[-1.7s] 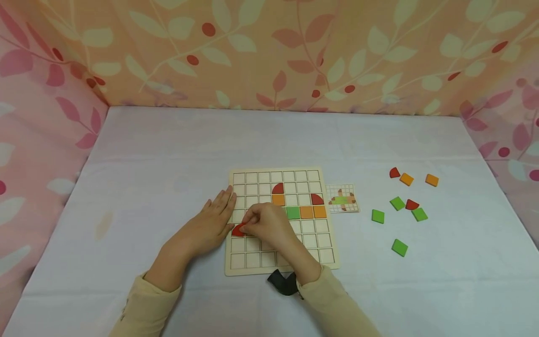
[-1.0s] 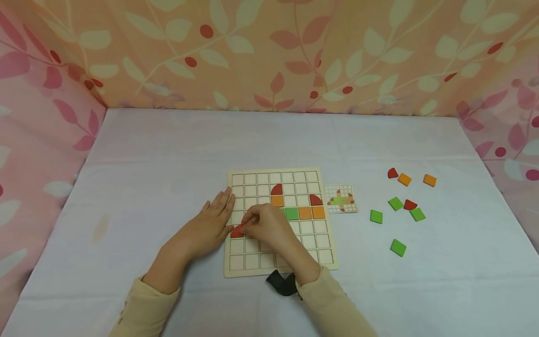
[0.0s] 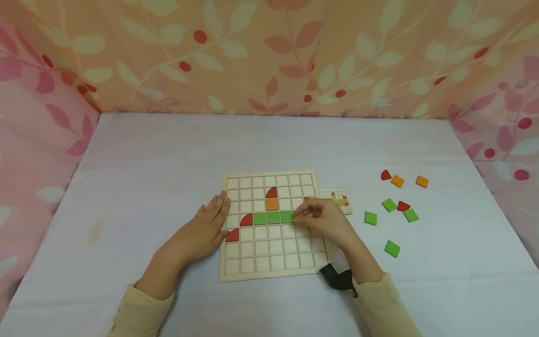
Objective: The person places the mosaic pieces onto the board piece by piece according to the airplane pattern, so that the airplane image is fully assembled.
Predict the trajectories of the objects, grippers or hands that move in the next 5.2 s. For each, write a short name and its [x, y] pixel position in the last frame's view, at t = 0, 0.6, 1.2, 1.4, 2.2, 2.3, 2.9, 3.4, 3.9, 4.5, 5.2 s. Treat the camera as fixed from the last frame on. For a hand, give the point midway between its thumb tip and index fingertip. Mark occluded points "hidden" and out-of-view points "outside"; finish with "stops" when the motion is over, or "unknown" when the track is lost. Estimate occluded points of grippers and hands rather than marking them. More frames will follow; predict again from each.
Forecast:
green square tile: [371, 218] [370, 217] [370, 217] [370, 217] [366, 216] [364, 216] [344, 216] [321, 218] [302, 220] [274, 225] [250, 231]
right hand: [294, 220] [360, 211] [373, 218] [372, 219] [372, 216] [370, 216] [348, 216] [325, 219] [305, 220] [275, 224] [251, 229]

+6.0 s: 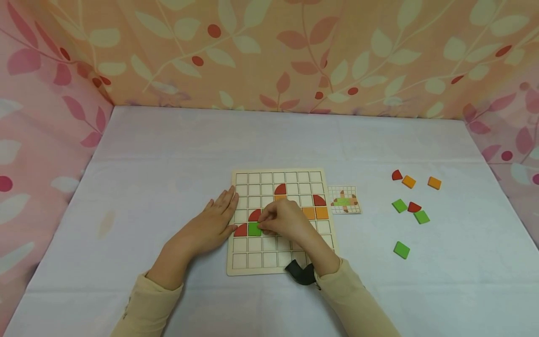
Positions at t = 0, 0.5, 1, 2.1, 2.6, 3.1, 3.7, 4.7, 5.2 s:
right hand: [257, 227] [260, 226] [287, 218] [379, 197] [397, 201] [402, 205] [400, 206] [399, 206] [393, 198]

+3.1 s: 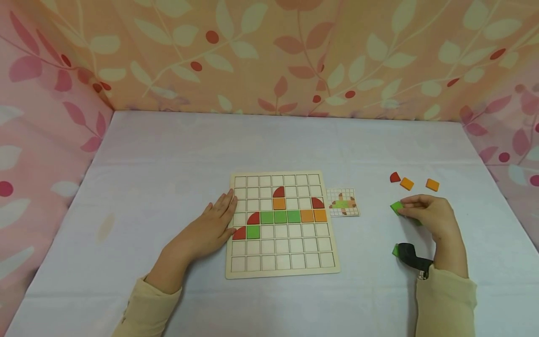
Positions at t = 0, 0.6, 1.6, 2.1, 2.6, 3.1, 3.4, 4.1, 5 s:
green square tile: [397, 207] [396, 207] [395, 208] [387, 201] [356, 201] [343, 204] [337, 207] [305, 211] [273, 219]
right hand: [400, 207] [398, 208] [397, 208] [391, 200] [361, 198] [346, 203] [340, 205] [307, 210] [274, 218]

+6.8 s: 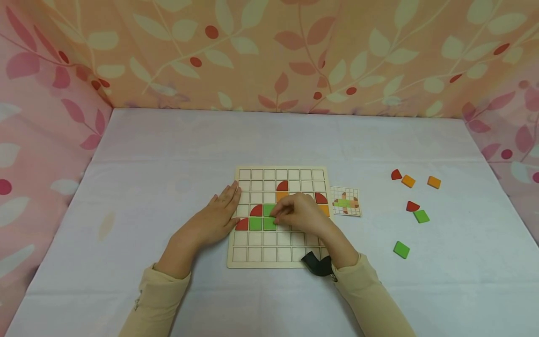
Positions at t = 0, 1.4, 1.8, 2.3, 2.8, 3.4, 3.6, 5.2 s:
green square tile: [402, 250] [402, 250] [402, 250] [401, 249] [389, 244] [374, 235] [368, 230] [290, 220]
right hand: [271, 221] [361, 217] [400, 239] [402, 252] [390, 246] [375, 236] [370, 230] [293, 221]

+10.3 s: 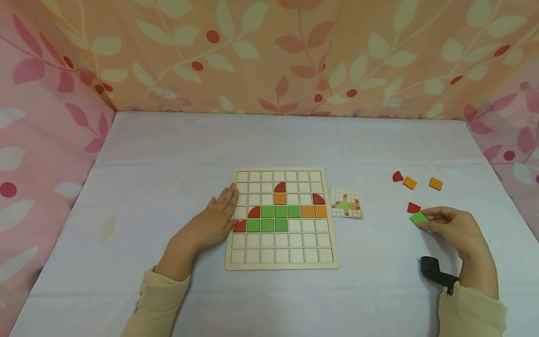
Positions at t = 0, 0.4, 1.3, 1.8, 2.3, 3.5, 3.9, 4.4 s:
green square tile: [419, 219] [414, 218] [400, 213] [377, 210] [351, 210] [298, 222] stops
right hand: [421, 219] [419, 218] [405, 212] [382, 208] [354, 210] [299, 220] [296, 223] [296, 223]

